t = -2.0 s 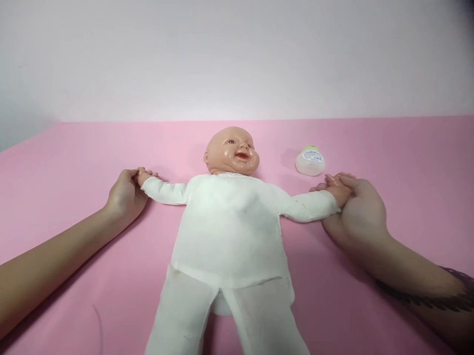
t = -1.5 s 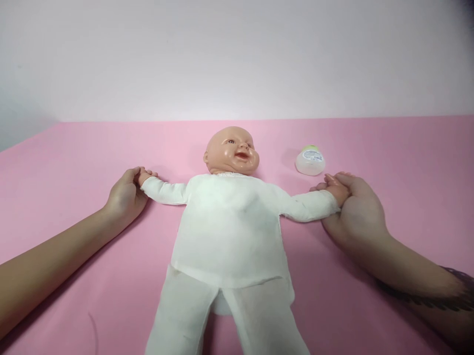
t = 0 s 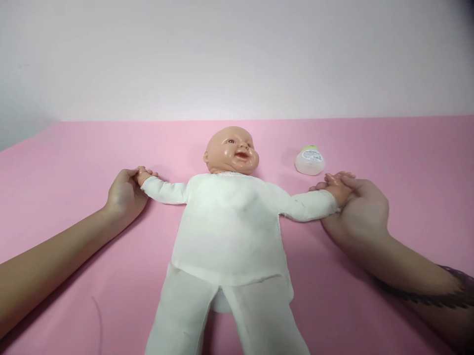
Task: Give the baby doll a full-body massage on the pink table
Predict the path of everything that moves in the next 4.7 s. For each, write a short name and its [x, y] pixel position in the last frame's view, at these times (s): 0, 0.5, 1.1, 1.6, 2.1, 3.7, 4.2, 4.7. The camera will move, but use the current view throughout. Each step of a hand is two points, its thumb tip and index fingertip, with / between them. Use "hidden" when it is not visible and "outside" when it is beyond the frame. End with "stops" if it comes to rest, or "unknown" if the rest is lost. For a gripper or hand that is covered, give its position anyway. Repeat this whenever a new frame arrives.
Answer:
baby doll with white cloth body: [231, 241] [228, 245] [227, 230] [226, 221] [228, 226] [226, 231] stops
left hand: [142, 173]/[142, 170] [145, 172]/[145, 171] [143, 166]/[145, 170] [142, 169]/[144, 172] [142, 170]/[143, 171] [148, 165]/[147, 165] [147, 163]/[152, 165] [151, 162]/[155, 165]
right hand: [336, 181]/[346, 180] [333, 177]/[340, 177] [344, 169]/[335, 172] [334, 170]/[329, 174] [315, 158]/[328, 153] [337, 195]/[337, 201] [363, 182]/[351, 183] [339, 175]/[312, 177]

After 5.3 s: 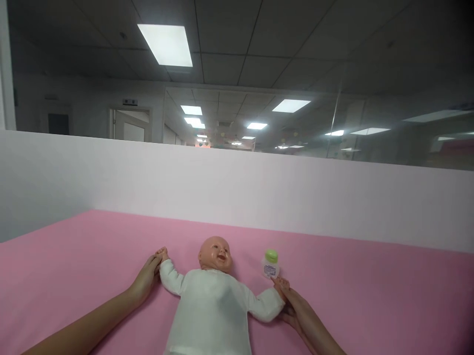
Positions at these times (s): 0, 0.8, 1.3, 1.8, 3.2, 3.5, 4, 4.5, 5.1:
baby doll with white cloth body: [211, 323] [212, 321] [212, 319] [212, 315] [210, 313] [210, 315] [209, 316] stops

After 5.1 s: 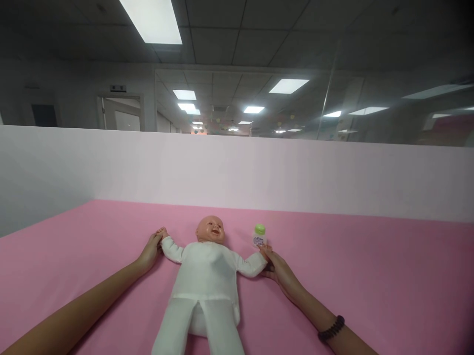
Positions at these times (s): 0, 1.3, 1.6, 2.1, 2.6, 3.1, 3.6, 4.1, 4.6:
right hand: [261, 245]/[257, 247] [262, 244]/[258, 249] [261, 246]/[258, 249] [264, 246]/[261, 245] [264, 247]/[260, 245] [264, 247]/[259, 245] [265, 246]/[262, 245] [268, 249]/[264, 247] [271, 250]/[266, 247]

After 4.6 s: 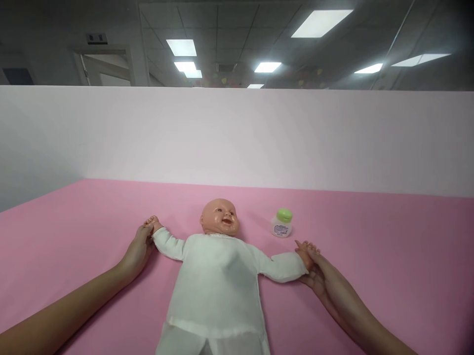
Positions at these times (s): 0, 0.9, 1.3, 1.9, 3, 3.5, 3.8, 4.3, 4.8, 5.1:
left hand: [157, 226]/[154, 229] [156, 225]/[153, 229] [155, 225]/[154, 228] [159, 221]/[158, 220] [180, 215]/[177, 216] [163, 291]/[184, 292] [161, 311]/[150, 323] [165, 230]/[156, 219] [183, 216]/[188, 216] [182, 217]/[186, 214]
right hand: [305, 246]/[294, 239] [309, 246]/[296, 241] [305, 246]/[294, 240] [292, 236]/[283, 229] [257, 219]/[251, 224] [317, 344]/[291, 308] unknown

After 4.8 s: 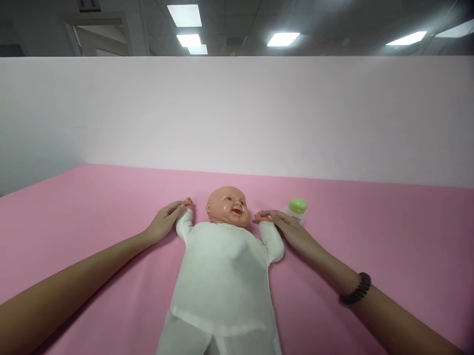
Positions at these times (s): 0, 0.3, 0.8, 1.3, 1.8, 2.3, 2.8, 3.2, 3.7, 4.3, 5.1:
left hand: [187, 204]/[192, 204] [186, 205]/[190, 201] [158, 238]/[166, 223] [162, 276]/[161, 304] [179, 200]/[178, 200] [183, 204]/[185, 200] [156, 266]/[170, 269] [162, 275]/[178, 279] [180, 203]/[186, 202] [183, 220]/[185, 203] [166, 272]/[178, 268]
right hand: [267, 209]/[260, 215] [267, 208]/[258, 216] [324, 290]/[289, 261] [314, 351]/[298, 353] [270, 205]/[266, 201] [272, 205]/[264, 207] [333, 324]/[294, 296] [320, 339]/[288, 314] [271, 208]/[261, 210] [314, 249]/[292, 220] [326, 333]/[284, 298]

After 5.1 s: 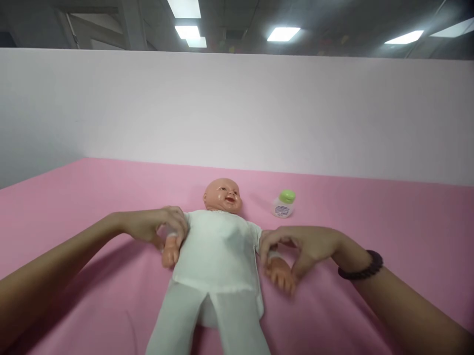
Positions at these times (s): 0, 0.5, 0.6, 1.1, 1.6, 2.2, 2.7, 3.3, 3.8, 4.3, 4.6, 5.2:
baby doll with white cloth body: [218, 260] [216, 255] [215, 254] [210, 294] [214, 298] [219, 327] hidden [223, 342] [216, 351] [211, 345] [212, 328] outside
left hand: [166, 252]/[178, 248] [135, 235]/[137, 222] [136, 242]/[134, 228] unknown
right hand: [298, 294]/[267, 270] [302, 239]/[305, 242] [302, 237]/[300, 241] [309, 260]/[317, 255] [313, 242]/[315, 236] [237, 265]/[240, 252] unknown

